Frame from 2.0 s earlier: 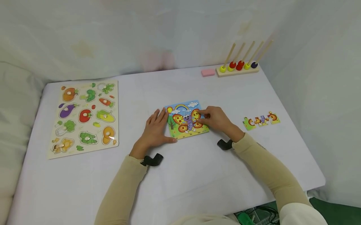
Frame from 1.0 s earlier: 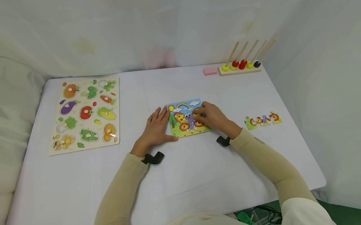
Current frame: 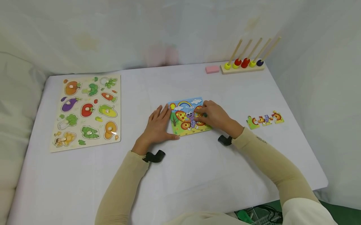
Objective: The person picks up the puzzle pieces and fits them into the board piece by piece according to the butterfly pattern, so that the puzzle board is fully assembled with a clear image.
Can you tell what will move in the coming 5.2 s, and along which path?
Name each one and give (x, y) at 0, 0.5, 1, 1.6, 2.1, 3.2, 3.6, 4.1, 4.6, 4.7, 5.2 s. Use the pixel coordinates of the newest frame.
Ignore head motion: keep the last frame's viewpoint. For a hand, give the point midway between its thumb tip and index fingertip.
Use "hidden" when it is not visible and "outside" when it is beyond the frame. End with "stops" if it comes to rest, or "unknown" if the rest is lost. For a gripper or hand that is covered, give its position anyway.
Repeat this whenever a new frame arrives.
green grass and wing puzzle piece: (253, 122) (253, 122) (253, 122) (253, 122) (253, 122) (253, 122) (252, 121) (253, 120) (253, 119) (253, 119) (243, 117)
right hand: (191, 116) (190, 116) (200, 109) (198, 114) (198, 114) (250, 123) (250, 123) (251, 122) (251, 122) (250, 122) (243, 116)

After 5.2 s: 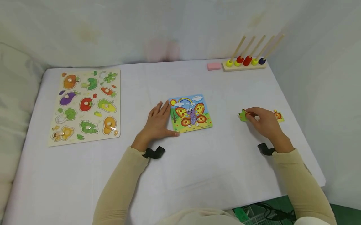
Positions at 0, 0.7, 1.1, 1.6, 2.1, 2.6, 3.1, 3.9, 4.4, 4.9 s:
green grass and wing puzzle piece: (244, 116) (243, 115) (203, 118) (183, 122) stops
right hand: (244, 114) (241, 115) (201, 119) (178, 125) stops

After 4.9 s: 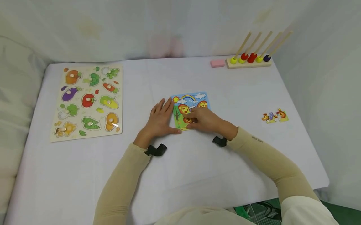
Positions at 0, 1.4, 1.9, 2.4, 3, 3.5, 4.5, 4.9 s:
right hand: (181, 122) (179, 122) (178, 121) (177, 121) (177, 121) (176, 123) (262, 107) (272, 119)

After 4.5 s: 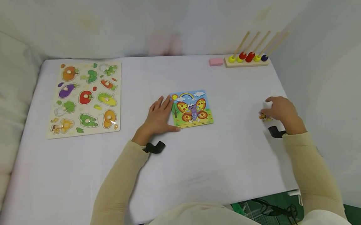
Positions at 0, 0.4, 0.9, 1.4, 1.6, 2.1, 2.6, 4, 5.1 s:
purple butterfly body puzzle piece: (266, 116) (267, 116) (260, 114) (236, 106) (208, 114) (193, 116) stops
orange lower wing puzzle piece: (278, 114) (278, 114) (278, 114) (278, 114) (278, 114) (278, 114) (278, 114) (281, 115) (210, 113)
right hand: (259, 106) (269, 118) (265, 113) (237, 103) (210, 112) (193, 116) (191, 118) (281, 115) (209, 112)

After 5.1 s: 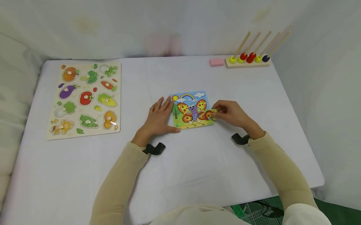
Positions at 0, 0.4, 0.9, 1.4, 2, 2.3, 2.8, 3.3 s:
right hand: (209, 113) (204, 113) (204, 113) (208, 121) (206, 119) (203, 115) (204, 117) (200, 118)

